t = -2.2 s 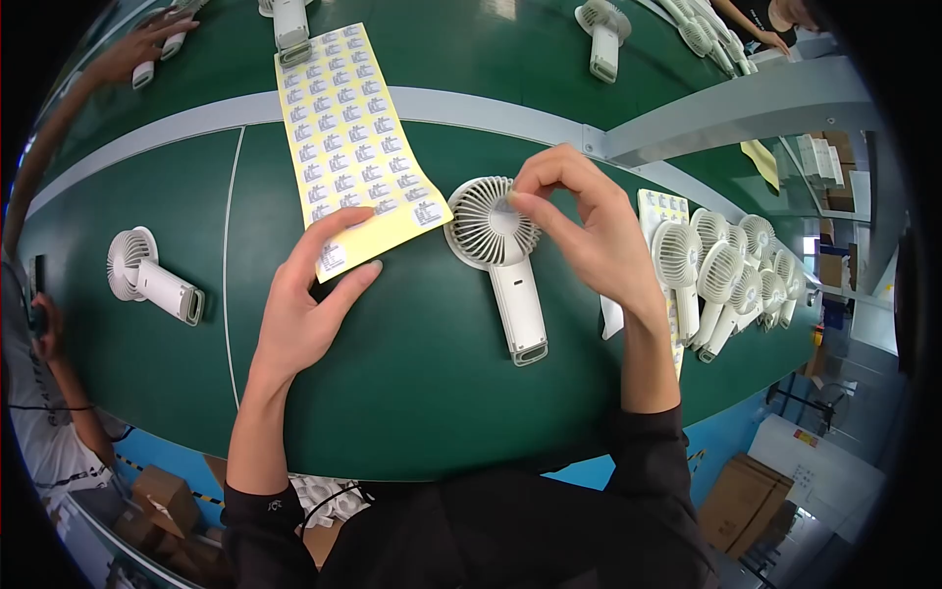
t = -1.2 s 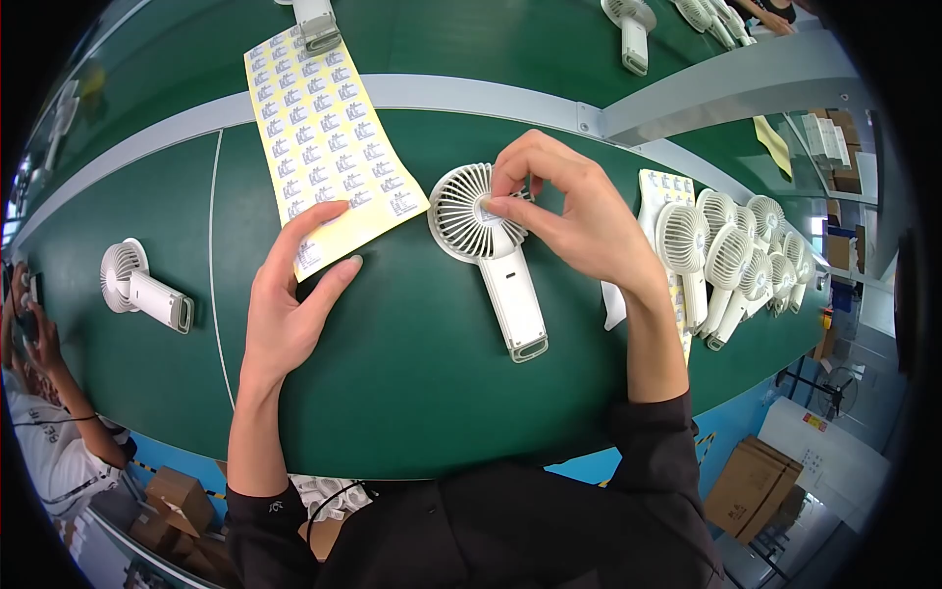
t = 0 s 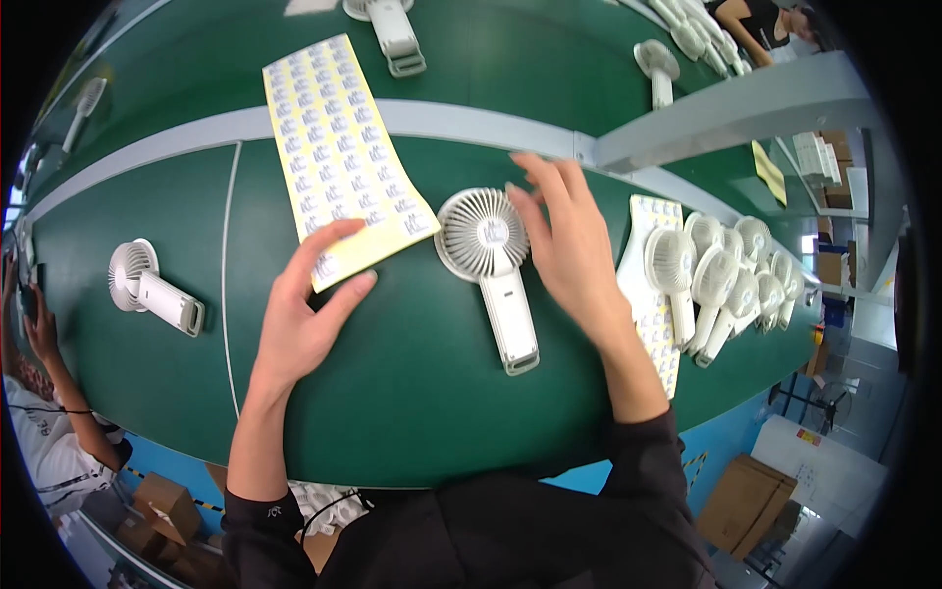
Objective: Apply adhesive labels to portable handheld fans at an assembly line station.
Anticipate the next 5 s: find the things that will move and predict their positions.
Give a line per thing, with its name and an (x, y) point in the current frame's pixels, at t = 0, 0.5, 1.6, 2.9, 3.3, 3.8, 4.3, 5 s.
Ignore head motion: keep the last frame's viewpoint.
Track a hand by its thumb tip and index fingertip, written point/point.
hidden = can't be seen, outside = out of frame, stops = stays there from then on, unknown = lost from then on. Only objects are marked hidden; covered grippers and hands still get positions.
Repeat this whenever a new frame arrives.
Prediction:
yellow label sheet: (339, 165) (334, 154) (322, 160) (349, 172) (359, 185) (368, 181) (352, 176) (355, 179)
white handheld fan: (495, 274) (533, 38) (737, 143) stops
white handheld fan: (390, 27) (390, 27) (551, 143) (514, 266) (486, 291) stops
small printed label: (327, 267) hidden hidden (326, 269) (342, 282) (356, 289) (493, 244) (491, 246)
small printed label: (417, 222) (425, 214) (421, 211) (424, 238) (444, 269) (442, 256) (440, 245) (437, 248)
left hand: (369, 280)/(358, 225) (376, 273)/(365, 222) (363, 255)/(362, 221) (355, 268)/(343, 233) (376, 283)/(367, 258) (382, 296)/(372, 262) (385, 284)/(369, 249) (382, 286)/(363, 251)
right hand: (505, 221)/(517, 174) (519, 43)/(550, 16) (494, 182)/(499, 161) (490, 296)/(504, 286) (486, 299)/(521, 316) (383, 307)/(364, 295) (502, 247)/(510, 240) (502, 244)/(509, 238)

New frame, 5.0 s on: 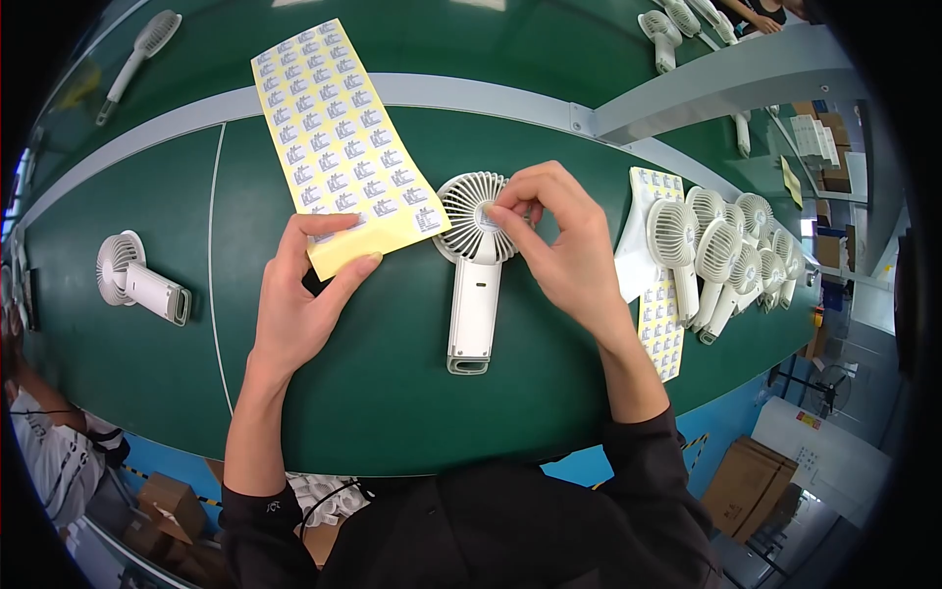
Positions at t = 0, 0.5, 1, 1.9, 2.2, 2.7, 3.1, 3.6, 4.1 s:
yellow label sheet: (339, 150) (269, 150) (350, 140) (357, 134) (328, 142) (335, 142) (323, 135) (332, 153) (310, 144)
white handheld fan: (477, 264) (463, 247) (617, 0) stops
white handheld fan: (140, 278) (140, 278) (140, 278) (223, 83) (530, 110) (555, 160) (485, 227) (463, 257) (463, 257)
small printed label: (486, 215) (465, 199) hidden hidden hidden hidden hidden hidden hidden
small printed label: (428, 219) (369, 148) hidden hidden (422, 223) (425, 226) (413, 208) (406, 239) (461, 196)
left hand: (370, 262)/(349, 226) (346, 255)/(294, 202) (387, 264)/(377, 235) (361, 251)/(347, 223) (366, 252)/(355, 229) (365, 251)/(353, 227) (332, 239)/(343, 198) (347, 252)/(344, 232) (344, 235)/(338, 217)
right hand: (498, 213)/(506, 206) (450, 239)/(478, 131) (182, 142)/(221, 126) (196, 162)/(243, 100) (489, 137)/(496, 119) (540, 184)/(519, 176) (467, 264)/(506, 259) (417, 258)/(408, 219) (472, 197)/(480, 187)

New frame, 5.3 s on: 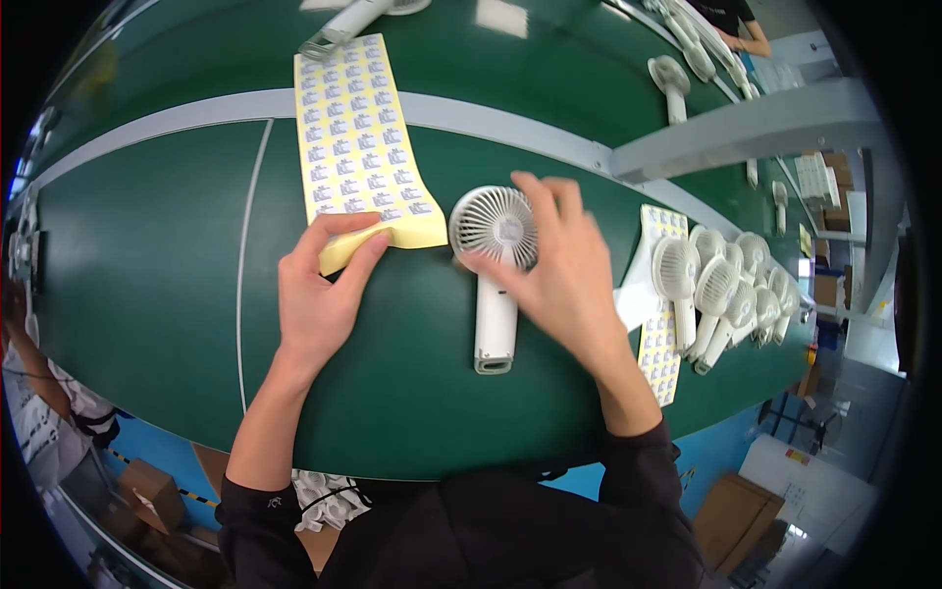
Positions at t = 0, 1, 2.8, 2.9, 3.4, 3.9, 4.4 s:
yellow label sheet: (359, 150) (339, 145) (360, 156) (361, 157) (365, 158) (368, 157) (387, 161)
white handheld fan: (496, 271) (635, 44) stops
white handheld fan: (353, 21) outside (584, 173) (608, 175) (603, 225) (591, 249) (540, 248)
right hand: (483, 260)/(514, 186) (441, 34)/(456, 28) (526, 192)/(520, 179) (553, 185)/(545, 169) (590, 237)/(562, 238) (582, 273)/(546, 271) (520, 278)/(520, 267)

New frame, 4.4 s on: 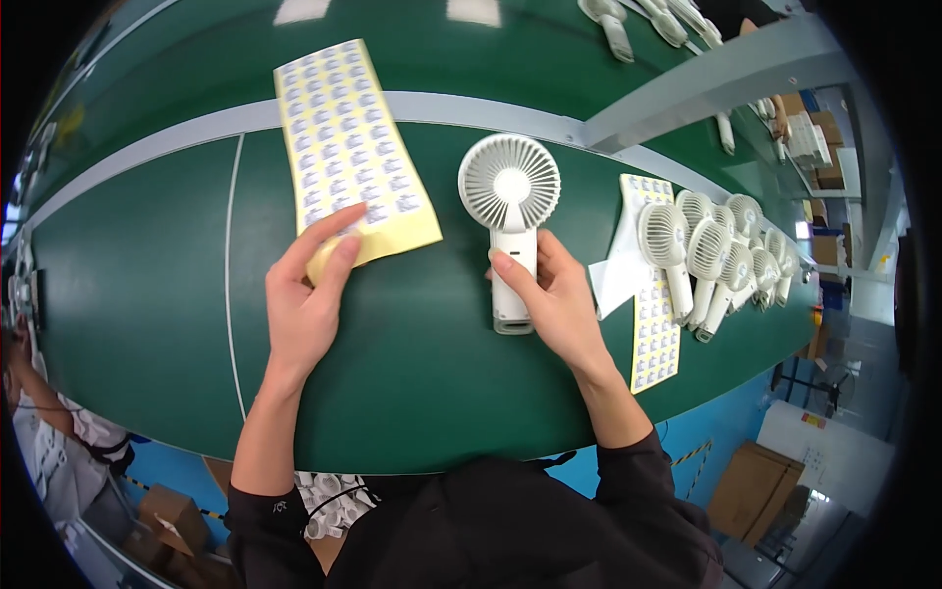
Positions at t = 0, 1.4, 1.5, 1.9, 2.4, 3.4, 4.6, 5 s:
yellow label sheet: (350, 159) (349, 165) (351, 162) (348, 164) (350, 159) (325, 150) (338, 155) (337, 148)
white handheld fan: (511, 225) (481, 261) stops
white handheld fan: (670, 258) (670, 258) (670, 258) (670, 258) (670, 258) (670, 258) (670, 258) (659, 240)
white handheld fan: (706, 268) (706, 268) (706, 268) (706, 268) (706, 268) (706, 268) (681, 262) (680, 278)
small printed label: (375, 214) (488, 217) (491, 218) (487, 220) (488, 215) hidden hidden hidden
left hand: (349, 238)/(357, 208) (361, 247)/(352, 209) (363, 246)/(353, 207) (360, 248)/(350, 207) (360, 241)/(350, 200) (319, 228)/(308, 195) (338, 230)/(329, 197) (349, 228)/(339, 195)
right hand: (497, 258)/(498, 248) (499, 218)/(501, 210) (500, 218)/(502, 210) (495, 220)/(500, 214) (514, 187)/(520, 160) (654, 229)/(668, 220) (668, 286)/(694, 275) (647, 299)/(673, 272)

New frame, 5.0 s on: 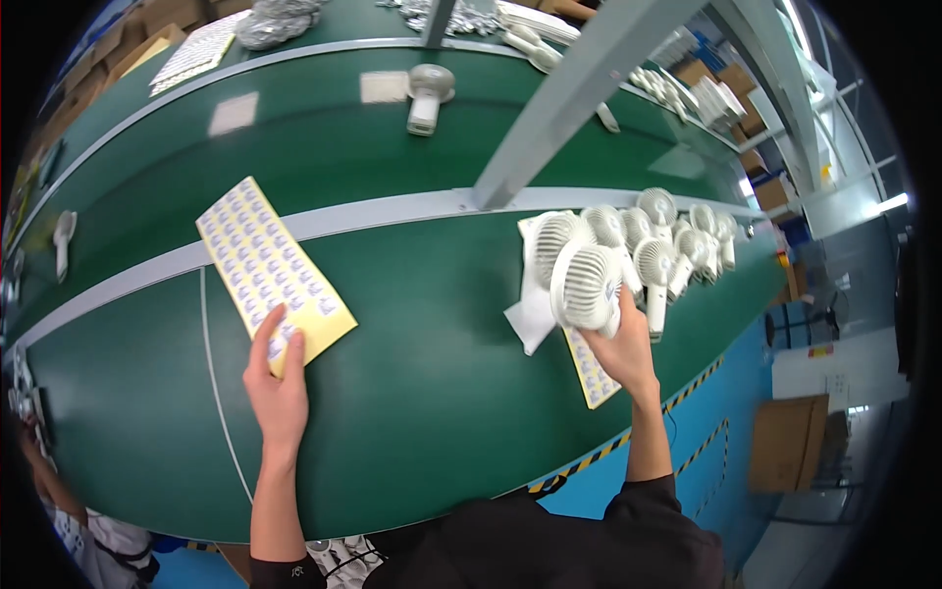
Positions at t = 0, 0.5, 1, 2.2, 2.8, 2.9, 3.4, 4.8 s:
yellow label sheet: (269, 271) (263, 274) (269, 269) (345, 292) (340, 297) (342, 294) (333, 297) (348, 288)
white handheld fan: (564, 265) (344, 131) (438, 122) stops
white handheld fan: (592, 292) (345, 103) (311, 125) stops
left hand: (293, 335)/(281, 309) (305, 334)/(288, 306) (311, 334)/(297, 307) (368, 392)/(367, 355) (371, 394)/(369, 360) (374, 394)/(372, 360) (364, 391)/(365, 369) (379, 379)/(381, 350)
right hand: (573, 322)/(592, 288) (354, 136)/(385, 124) (260, 166)/(279, 133) (401, 355)/(398, 312) (401, 377)/(395, 339) (403, 377)/(396, 341) (399, 386)/(390, 350) (420, 359)/(414, 341)

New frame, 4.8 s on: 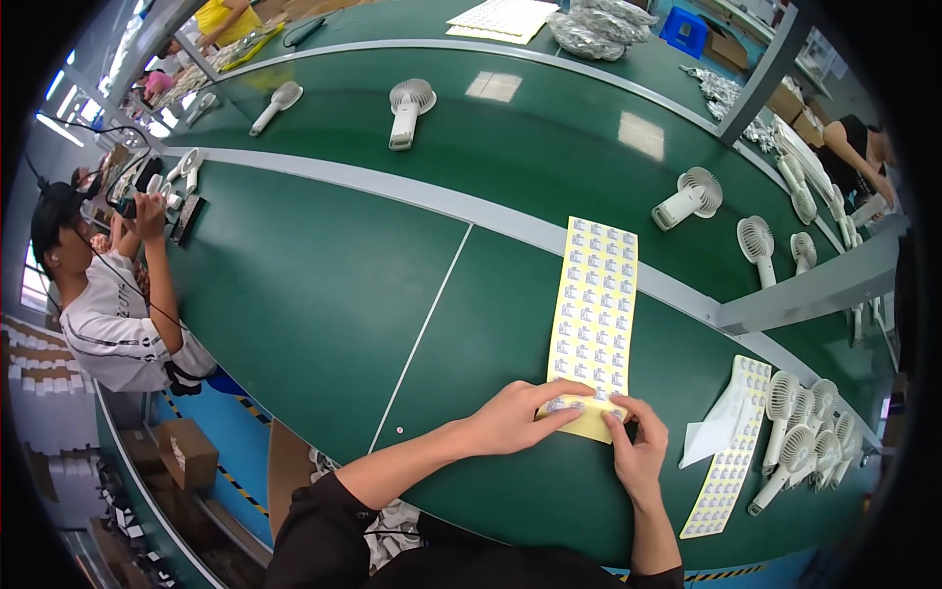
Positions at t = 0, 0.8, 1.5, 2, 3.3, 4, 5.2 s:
yellow label sheet: (595, 327) (602, 316) (610, 358) (558, 319) (508, 285) (510, 276) (453, 239)
white handheld fan: (408, 110) (447, 128) (664, 375) (664, 375) (664, 375) (618, 383) (668, 178)
small printed label: hidden (581, 394) (587, 409) hidden (632, 357) (641, 357) hidden
left hand: (573, 415)/(588, 393) (453, 155)/(427, 151) (575, 413)/(578, 350) (543, 407)/(561, 369) (524, 357)/(519, 307) (535, 358)/(528, 310) (472, 298)/(497, 272)
right hand: (607, 418)/(613, 401) (616, 406)/(617, 388) (634, 415)/(642, 383) (554, 415)/(557, 401) (639, 360)/(645, 356) (659, 346)/(655, 330) (614, 275)/(622, 265)

